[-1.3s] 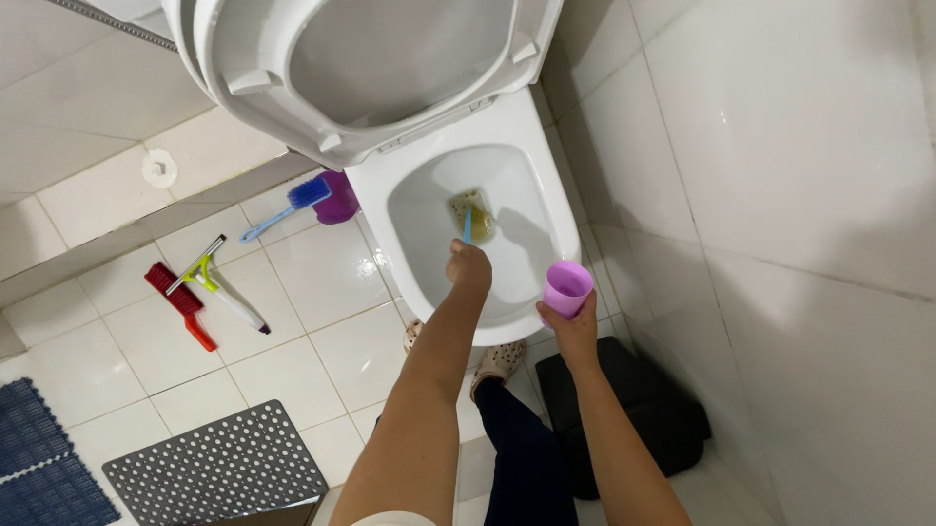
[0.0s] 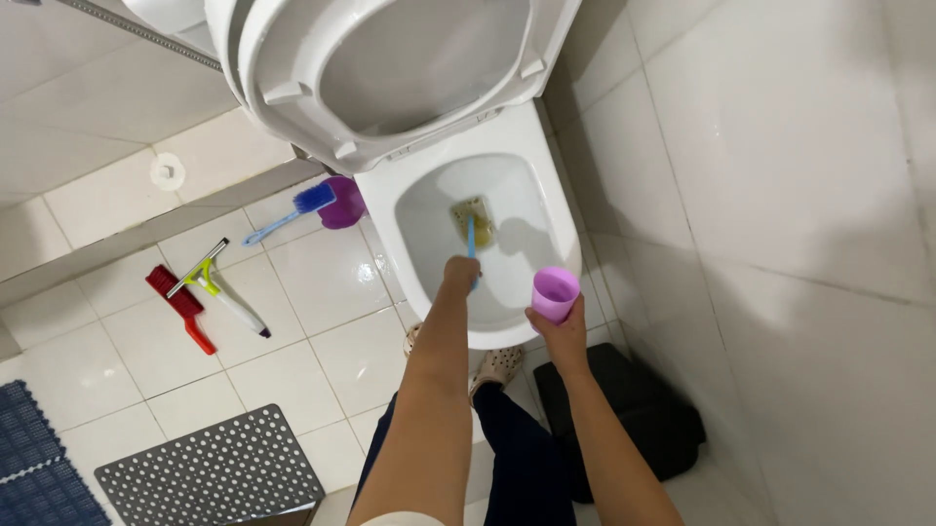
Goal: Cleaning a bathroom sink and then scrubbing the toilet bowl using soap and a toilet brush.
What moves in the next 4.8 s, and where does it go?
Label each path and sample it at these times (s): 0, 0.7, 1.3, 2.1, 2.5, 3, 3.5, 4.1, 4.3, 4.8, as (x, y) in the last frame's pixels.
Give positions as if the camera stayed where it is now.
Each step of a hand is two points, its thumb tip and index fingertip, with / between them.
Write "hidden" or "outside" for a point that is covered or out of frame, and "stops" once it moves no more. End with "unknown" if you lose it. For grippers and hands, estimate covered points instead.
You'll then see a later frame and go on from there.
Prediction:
light blue toilet brush with round white bristles: (471, 243) (476, 248) (489, 236) (469, 217) (447, 225) (439, 252) (456, 240) (456, 234) (450, 235) (458, 231)
pink plastic cup: (554, 294) (548, 296) (547, 305) (530, 321) (530, 322) (518, 318) stops
left hand: (475, 265)/(473, 271) (475, 266)/(469, 261) (506, 263)/(506, 252) (465, 228)/(459, 221) (407, 226)/(405, 225) (403, 273)/(389, 283) (428, 288)/(416, 283) (425, 272)/(420, 264) (421, 267)/(414, 267) (419, 264)/(416, 256)
right hand: (528, 310)/(555, 285) (524, 313)/(553, 287) (519, 319)/(551, 292) (502, 335)/(535, 310) (501, 335)/(534, 313) (488, 333)/(524, 307) (484, 333)/(519, 306) stops

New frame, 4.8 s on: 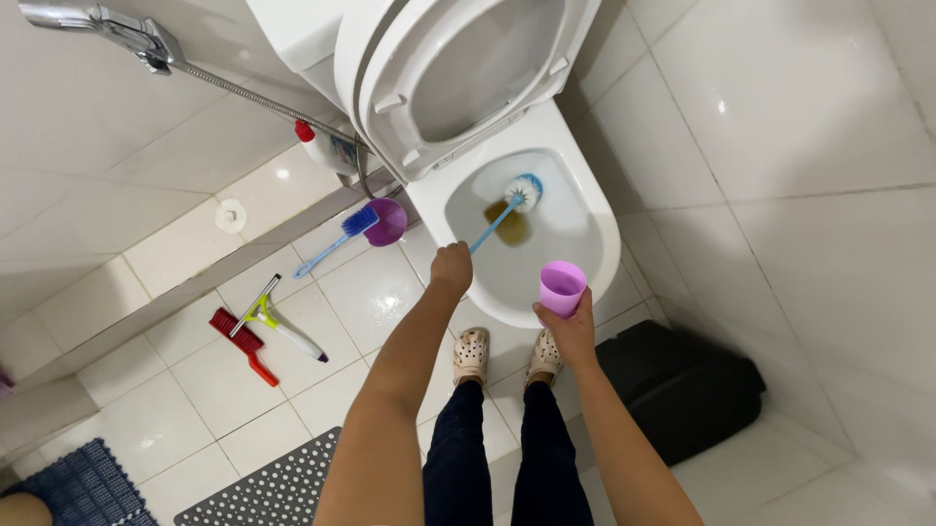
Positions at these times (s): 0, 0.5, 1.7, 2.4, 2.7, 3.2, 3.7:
light blue toilet brush with round white bristles: (494, 226) (484, 238) (458, 273) (331, 291) (301, 311) (333, 279) (312, 269)
pink plastic cup: (562, 288) (570, 278) (486, 303) (395, 328) (362, 334) (334, 332) (350, 347)
left hand: (462, 261)/(458, 255) (485, 262)/(482, 265) (434, 330)/(433, 321) (308, 375)/(309, 361) (272, 384)/(274, 370) (328, 307)/(333, 296) (318, 297)/(305, 262)
right hand: (535, 305)/(563, 279) (544, 294)/(571, 269) (461, 326)/(493, 290) (371, 350)/(396, 315) (336, 350)/(364, 319) (314, 353)/(339, 319) (325, 368)/(353, 334)

